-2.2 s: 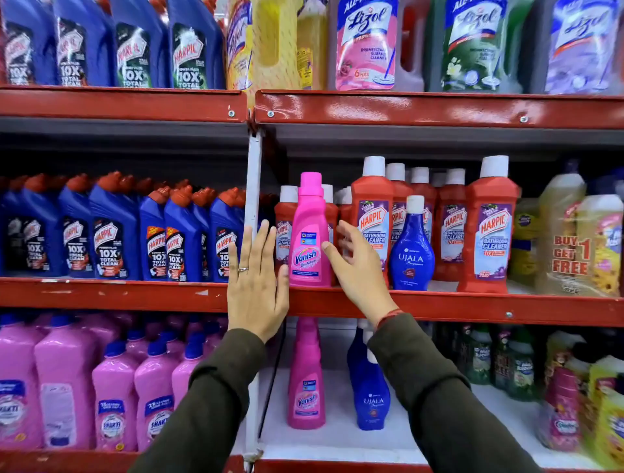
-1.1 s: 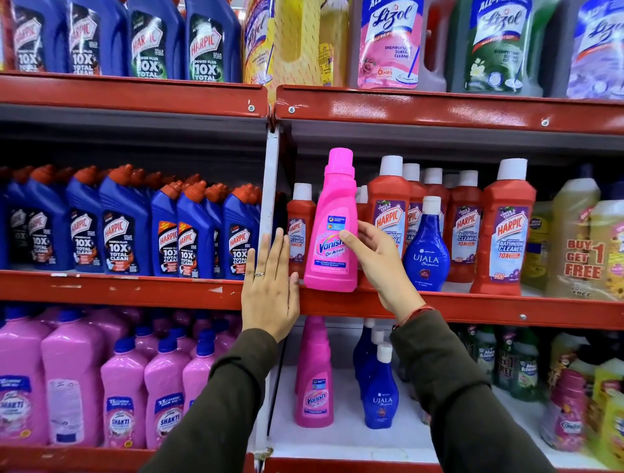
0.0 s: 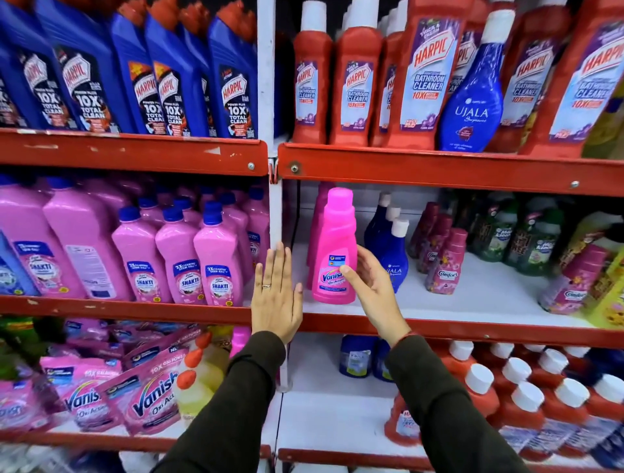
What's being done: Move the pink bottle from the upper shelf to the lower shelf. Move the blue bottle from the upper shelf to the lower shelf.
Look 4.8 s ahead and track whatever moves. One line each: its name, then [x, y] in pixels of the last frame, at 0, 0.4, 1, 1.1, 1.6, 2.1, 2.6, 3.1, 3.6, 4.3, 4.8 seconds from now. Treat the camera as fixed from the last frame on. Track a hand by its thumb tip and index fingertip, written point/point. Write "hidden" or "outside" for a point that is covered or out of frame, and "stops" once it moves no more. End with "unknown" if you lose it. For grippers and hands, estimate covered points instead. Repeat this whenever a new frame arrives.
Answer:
pink Vanish bottle: [336, 252] [329, 260] [329, 266] [329, 266] [336, 268] stops
blue Ujala bottle: [478, 96] [478, 96] [478, 96] [478, 96] [478, 96] [478, 96] [479, 98] [501, 76] [490, 131] [418, 269] [405, 281]
left hand: [293, 282]/[280, 247] [298, 290]/[283, 258] [299, 290]/[283, 258] [299, 290]/[283, 259] [307, 287]/[289, 254] [395, 172]/[388, 120] [409, 151]/[404, 100] [406, 152]/[403, 102] [407, 158]/[404, 107] [379, 295]/[374, 257] [380, 302]/[369, 269]
right hand: [344, 267]/[346, 247] [335, 275]/[339, 257] [334, 280]/[339, 262] [334, 281]/[339, 262] [385, 255]/[387, 239] [488, 150]/[497, 129] [486, 108]/[494, 85] [508, 83]/[516, 68] [499, 137]/[494, 118] [424, 279]/[424, 257] [410, 291]/[410, 271]

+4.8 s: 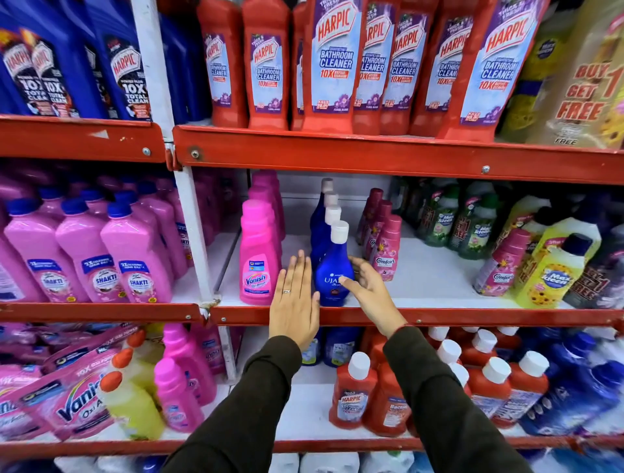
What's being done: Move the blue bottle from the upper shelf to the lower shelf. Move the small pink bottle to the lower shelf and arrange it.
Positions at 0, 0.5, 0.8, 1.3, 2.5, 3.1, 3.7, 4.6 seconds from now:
small pink Comfort bottle: [501, 264] [501, 264] [501, 264] [506, 262] [399, 273] [399, 274] [401, 272] [394, 271]
left hand: [313, 292]/[301, 259] [316, 290]/[301, 257] [340, 291]/[327, 256] [340, 293]/[330, 259] [339, 293]/[329, 259] [346, 300]/[335, 262] [400, 271]/[384, 267] [377, 273]/[373, 262]
right hand: [341, 279]/[344, 259] [341, 279]/[344, 257] [430, 265]/[440, 246] [492, 258]/[515, 253] [390, 266]/[410, 255] [390, 271]/[416, 252] [428, 269]/[397, 269] [431, 278]/[418, 269]

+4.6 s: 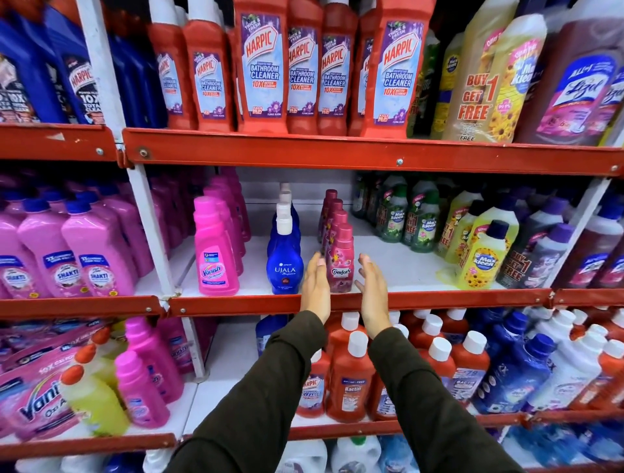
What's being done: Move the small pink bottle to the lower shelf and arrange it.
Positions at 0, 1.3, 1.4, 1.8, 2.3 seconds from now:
left hand: [320, 260]/[320, 251] [269, 261]/[268, 258] [269, 260]/[269, 259] [251, 264]/[252, 250] [201, 257]/[217, 266]
right hand: [365, 261]/[358, 256] [295, 259]/[285, 258] [294, 260]/[285, 258] [301, 264]/[300, 255] [231, 261]/[223, 260]

